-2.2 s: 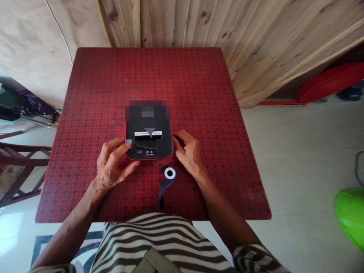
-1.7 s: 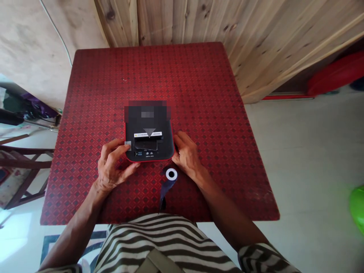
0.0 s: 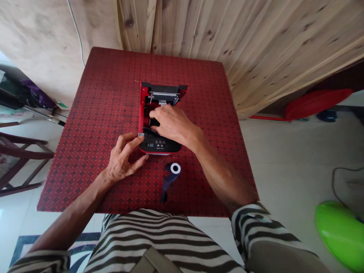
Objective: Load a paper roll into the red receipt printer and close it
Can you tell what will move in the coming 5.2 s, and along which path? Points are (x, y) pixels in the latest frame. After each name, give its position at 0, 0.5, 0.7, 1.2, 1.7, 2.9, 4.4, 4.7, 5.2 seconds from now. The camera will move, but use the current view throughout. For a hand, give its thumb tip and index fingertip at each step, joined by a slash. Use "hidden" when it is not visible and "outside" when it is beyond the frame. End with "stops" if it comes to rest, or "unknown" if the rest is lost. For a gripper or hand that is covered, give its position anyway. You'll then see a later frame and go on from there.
black paper roll with white core: (156, 122) (203, 113) (199, 126) (194, 129) stops
black paper roll with white core: (175, 169) (175, 169) (175, 169) (175, 169) (174, 167) (157, 127) hidden hidden hidden
left hand: (147, 155)/(143, 136) (146, 153)/(143, 136) (147, 153)/(143, 136) (147, 154)/(143, 136) (147, 155)/(144, 135) (146, 155)/(144, 136) (156, 161)/(160, 127) (156, 160)/(161, 127) (148, 154)/(146, 138)
right hand: (153, 126)/(151, 122) (192, 117)/(199, 110) (193, 128)/(201, 124) (201, 150)/(204, 150) (174, 173)/(172, 163) (162, 122)/(154, 126) (169, 141)/(161, 144) (169, 141)/(161, 141) (180, 152)/(177, 150)

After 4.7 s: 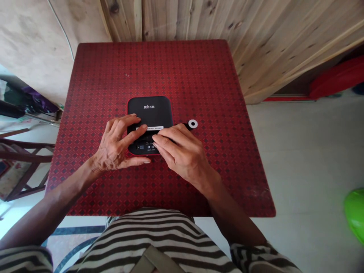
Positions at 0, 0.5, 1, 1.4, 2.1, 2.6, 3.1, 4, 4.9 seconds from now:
black paper roll with white core: (191, 125) (191, 125) (191, 125) (191, 125) (191, 125) (191, 125) (191, 125) (191, 125) (152, 125)
black paper roll with white core: hidden hidden hidden hidden (149, 124) (147, 121) (151, 122) (165, 178) (165, 178)
left hand: (148, 162)/(148, 128) (140, 157)/(134, 141) (140, 155)/(131, 139) (141, 155)/(131, 140) (141, 155)/(131, 140) (140, 156)/(132, 139) (140, 156)/(132, 140) (146, 157)/(134, 130) (145, 157)/(134, 131)
right hand: (157, 143)/(150, 143) (175, 152)/(171, 150) (172, 149)/(167, 144) (171, 149)/(167, 143) (182, 142)/(176, 136) (146, 120)/(146, 122) (149, 127)/(147, 124) (193, 147)/(195, 137) (154, 131)/(146, 128)

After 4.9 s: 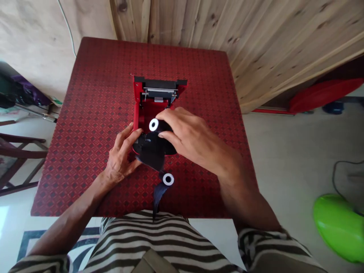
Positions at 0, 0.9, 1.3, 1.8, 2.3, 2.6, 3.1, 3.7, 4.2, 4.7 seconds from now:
red and black receipt printer: (157, 118) (157, 118) (157, 118) (157, 118) (158, 123) (155, 124) stops
black paper roll with white core: (161, 126) (154, 122) stops
left hand: (148, 157)/(141, 130) (151, 158)/(133, 125) (150, 158)/(134, 124) (126, 113)/(117, 72) (149, 148)/(156, 118) (149, 164)/(153, 127) (151, 165)/(152, 129) (143, 156)/(137, 137) stops
right hand: (161, 132)/(154, 128) (156, 121)/(149, 121) (160, 121)/(144, 119) (154, 138)/(152, 142) (164, 144)/(155, 146) (163, 144)/(155, 147) (187, 138)/(178, 135) (175, 139)/(168, 139) stops

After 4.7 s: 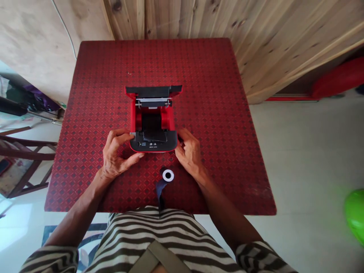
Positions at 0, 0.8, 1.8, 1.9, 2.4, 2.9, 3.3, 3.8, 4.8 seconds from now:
red and black receipt printer: (152, 123) (152, 115) (152, 115) (152, 115) (152, 115) (152, 115) (152, 115) (152, 115) (152, 121)
black paper roll with white core: (151, 122) (150, 117) (195, 114) stops
black paper roll with white core: (167, 175) (167, 175) (167, 175) (167, 175) (177, 174) (151, 120) (151, 121) stops
left hand: (144, 154)/(132, 137) (145, 154)/(136, 131) (145, 153)/(136, 131) (146, 154)/(136, 131) (146, 154)/(136, 131) (145, 154)/(136, 131) (146, 154)/(136, 131) (144, 158)/(135, 130) (146, 149)/(150, 117)
right hand: (173, 136)/(167, 136) (149, 119)/(147, 117) (200, 128)/(210, 114) (195, 149)/(198, 147) (174, 179)/(166, 166) (156, 118)/(151, 123) (154, 118)/(150, 125) (158, 124)/(140, 122) (157, 139)/(154, 143)

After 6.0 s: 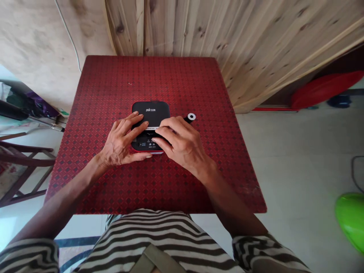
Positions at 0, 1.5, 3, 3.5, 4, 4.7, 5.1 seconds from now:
red and black receipt printer: (151, 126) (152, 127) (151, 118) stops
black paper roll with white core: (190, 118) (190, 118) (190, 118) (190, 118) (190, 117) (149, 122) (151, 122)
black paper roll with white core: (150, 126) (150, 126) (194, 152) (179, 161) stops
left hand: (149, 157)/(149, 123) (142, 153)/(135, 138) stops
right hand: (154, 136)/(154, 135) (171, 140)/(166, 141) (186, 156)/(190, 146) (187, 156)/(190, 144) (184, 122)/(187, 116) (152, 123)/(148, 121) (150, 124)/(147, 125)

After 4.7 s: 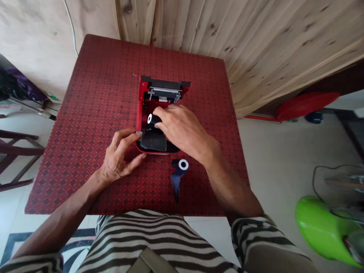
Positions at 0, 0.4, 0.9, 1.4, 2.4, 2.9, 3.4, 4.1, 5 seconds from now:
left hand: (144, 154)/(140, 134) (144, 154)/(140, 134) (143, 156)/(140, 134) (151, 97)/(146, 64) (155, 161)/(160, 126) (149, 158)/(143, 135) (146, 155)/(141, 134) stops
right hand: (158, 122)/(153, 119) (155, 123)/(151, 122) (155, 145)/(152, 127) (162, 138)/(158, 137) (185, 199)/(171, 193) unknown

